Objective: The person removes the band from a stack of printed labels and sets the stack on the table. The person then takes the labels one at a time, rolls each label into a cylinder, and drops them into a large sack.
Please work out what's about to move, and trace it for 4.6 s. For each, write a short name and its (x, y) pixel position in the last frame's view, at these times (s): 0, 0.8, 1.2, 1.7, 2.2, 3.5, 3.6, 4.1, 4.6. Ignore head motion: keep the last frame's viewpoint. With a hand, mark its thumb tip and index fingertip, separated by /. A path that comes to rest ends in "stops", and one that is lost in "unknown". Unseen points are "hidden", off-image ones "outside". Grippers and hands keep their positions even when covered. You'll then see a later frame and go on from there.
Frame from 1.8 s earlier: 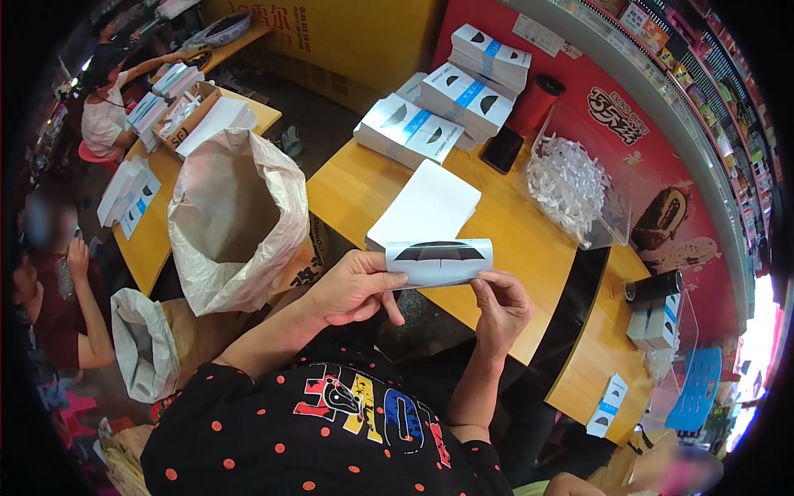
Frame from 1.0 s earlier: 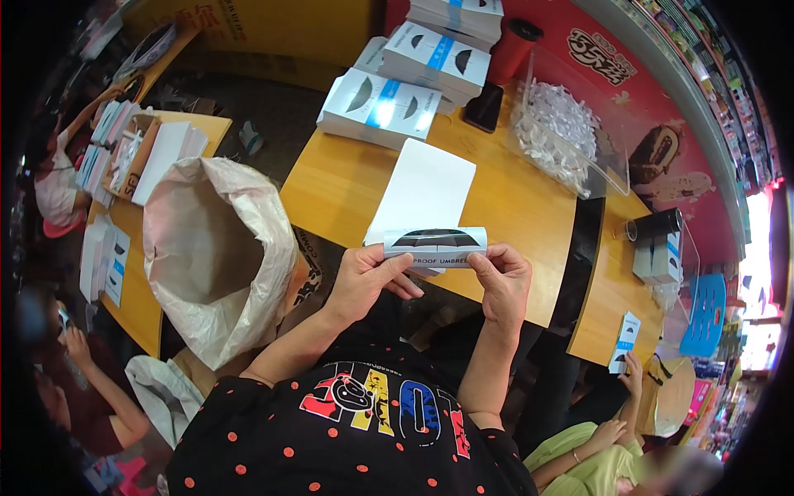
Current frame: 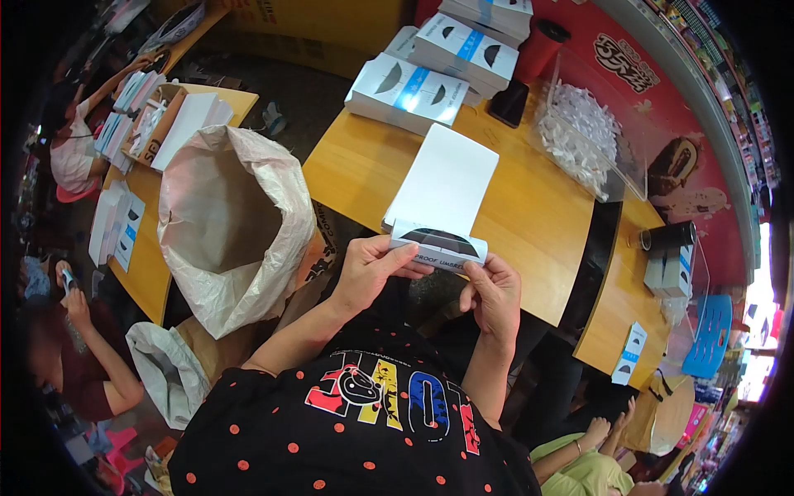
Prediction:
printed umbrella label: (439, 246) (443, 250) (443, 250) (466, 243) (464, 246) (455, 264) (453, 264) (441, 260) (447, 255)
left hand: (412, 247)/(425, 249) (421, 260)/(434, 255) (424, 272)/(428, 255) (450, 268)/(451, 249) (449, 273)/(450, 257) (428, 290)/(432, 278) (426, 290)/(431, 278) (415, 284)/(422, 270) (427, 280)/(429, 268)
right hand: (472, 262)/(467, 258) (477, 268)/(477, 259) (485, 275)/(492, 267) (498, 270)/(504, 261) (495, 269)/(503, 259) (494, 278)/(495, 272) (490, 279)/(490, 275) (483, 276)/(483, 277) (483, 271)/(489, 269)

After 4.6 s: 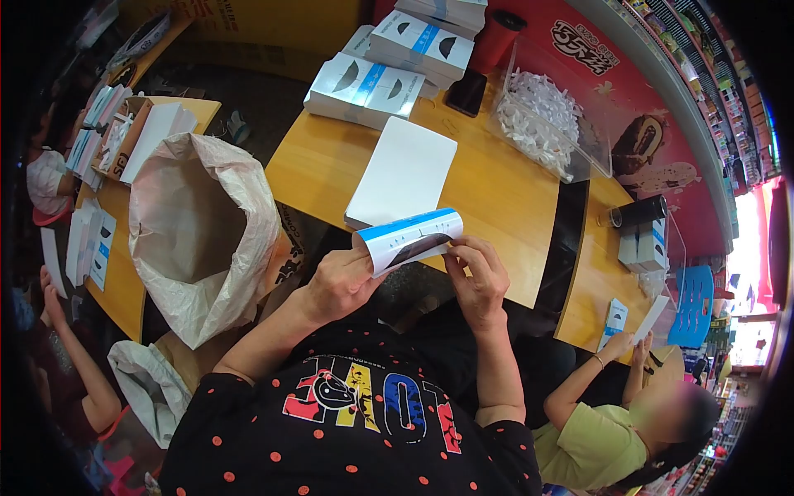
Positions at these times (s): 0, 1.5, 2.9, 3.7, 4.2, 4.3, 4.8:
printed umbrella label: (409, 241) (407, 248) (408, 245) (419, 246) (415, 243) (415, 245) (416, 256)

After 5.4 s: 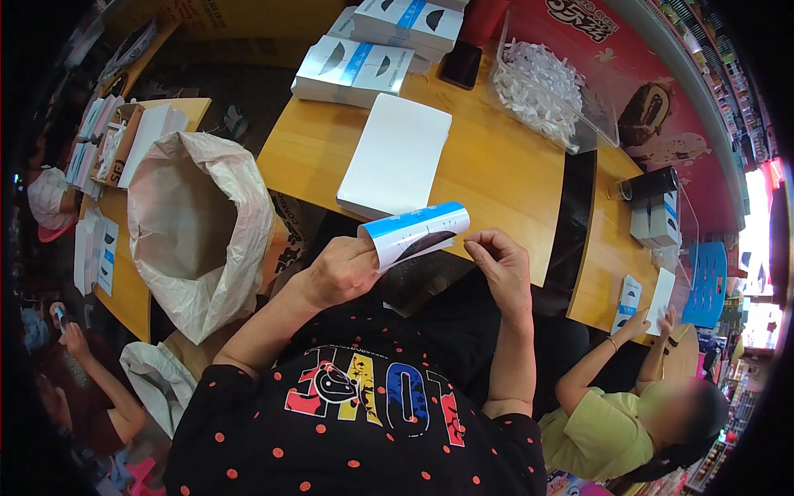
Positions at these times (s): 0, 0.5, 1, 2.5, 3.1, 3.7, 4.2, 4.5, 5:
printed umbrella label: (416, 234) (418, 246) (430, 246) (424, 215) (421, 224) (414, 231) (209, 207) (173, 244) hidden
left hand: (384, 263)/(393, 248) (385, 268)/(397, 256) (391, 271)/(401, 261) (393, 220)/(410, 216) (395, 235)/(406, 229) (389, 235)/(402, 233) (192, 242)/(203, 236) (182, 250)/(172, 255) outside
right hand: (468, 243)/(467, 244) (453, 252)/(449, 243) (439, 323)/(444, 326) (464, 237)/(476, 231) (442, 243)/(442, 226) (460, 239)/(440, 248) (470, 212)/(453, 202) (414, 228)/(421, 197) (404, 235)/(414, 208)

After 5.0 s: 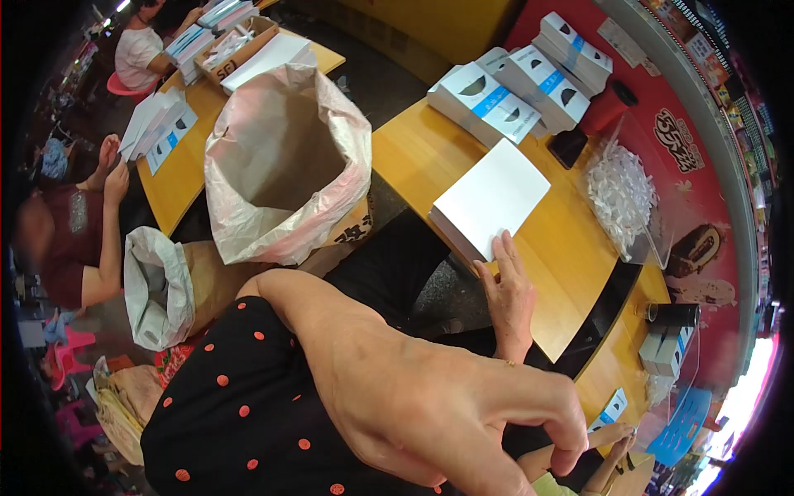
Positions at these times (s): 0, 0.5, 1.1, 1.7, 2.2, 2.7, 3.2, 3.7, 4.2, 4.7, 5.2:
printed umbrella label: (493, 198) (494, 195) (504, 238) (487, 284) (503, 279) (491, 276) (486, 271) (485, 270) (485, 270) (481, 267) (473, 250)
left hand: outside (459, 488)/outside (443, 193)/(466, 224) (472, 295)/(505, 296) (452, 264)/(467, 250) (471, 277)/(477, 279) (470, 270)/(469, 277) (470, 262)/(472, 270) (467, 255)/(480, 263) (468, 264)/(477, 264) (459, 245)/(468, 248)
right hand: (481, 263)/(498, 245) (497, 260)/(500, 248) (551, 307)/(553, 301) (533, 303)/(532, 298) (544, 304)/(548, 299) (529, 293)/(535, 293) (523, 288)/(528, 280) (517, 290)/(522, 283) (515, 287)/(516, 281) (511, 284)/(510, 281) (508, 284)/(523, 274)

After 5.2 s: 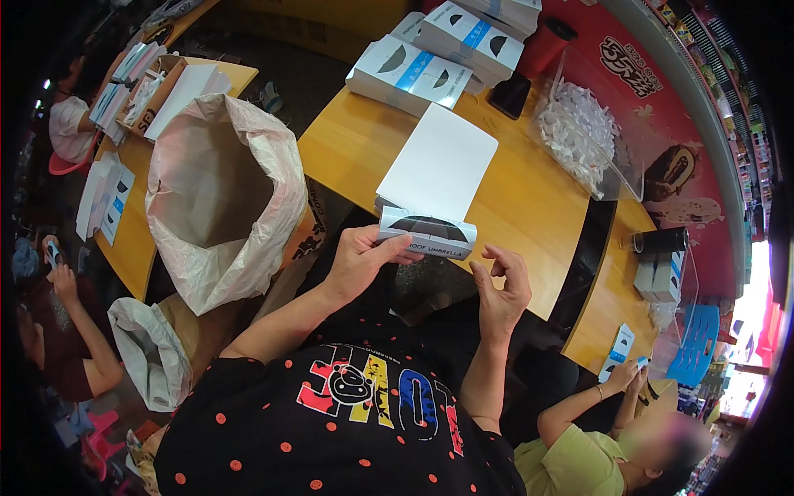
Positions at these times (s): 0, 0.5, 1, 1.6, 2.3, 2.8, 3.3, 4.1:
printed umbrella label: (428, 234) (441, 227) (454, 224) (452, 226) (446, 236) (442, 232) (445, 242) (453, 244)
left hand: (407, 239)/(418, 238) (422, 248)/(421, 233) (442, 250)/(441, 227) (436, 253)/(438, 232) (429, 263)/(431, 243) (428, 257)/(429, 242) (424, 267)/(431, 249) (429, 269)/(437, 252)
right hand: (472, 264)/(485, 249) (479, 258)/(482, 253) (489, 246)/(496, 239) (483, 245)/(494, 241) (478, 251)/(478, 247) (490, 240)/(489, 240) (478, 255)/(477, 249) (483, 279)/(491, 276)

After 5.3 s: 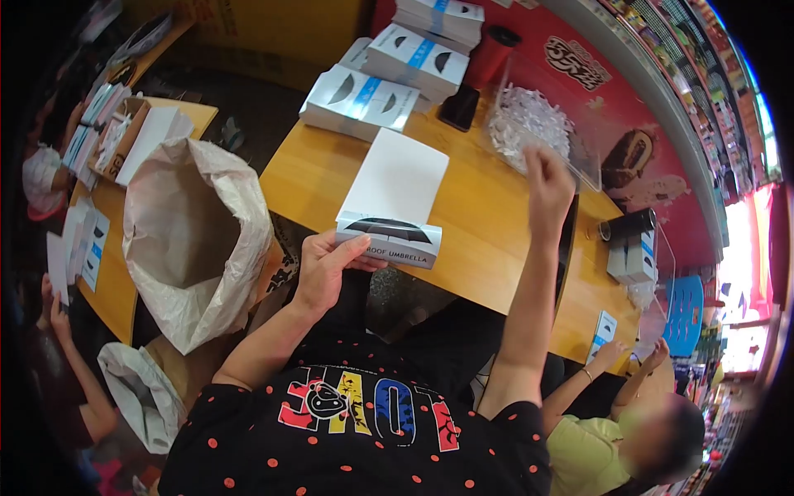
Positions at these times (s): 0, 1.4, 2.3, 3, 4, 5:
printed umbrella label: (390, 241) (408, 262) hidden hidden hidden hidden
printed umbrella label: (396, 177) (396, 177) (389, 195) (387, 294) (440, 263) (417, 269)
left hand: (363, 239)/(377, 240) (373, 245)/(393, 255) (239, 240)/(234, 228) (363, 276)/(374, 246) (351, 274)/(368, 259) (379, 281)/(390, 280)
right hand: (528, 161)/(534, 156) (448, 269)/(429, 277) (406, 255)/(401, 241) (453, 308)/(446, 307) (469, 274)/(472, 270) (454, 274)/(458, 270)

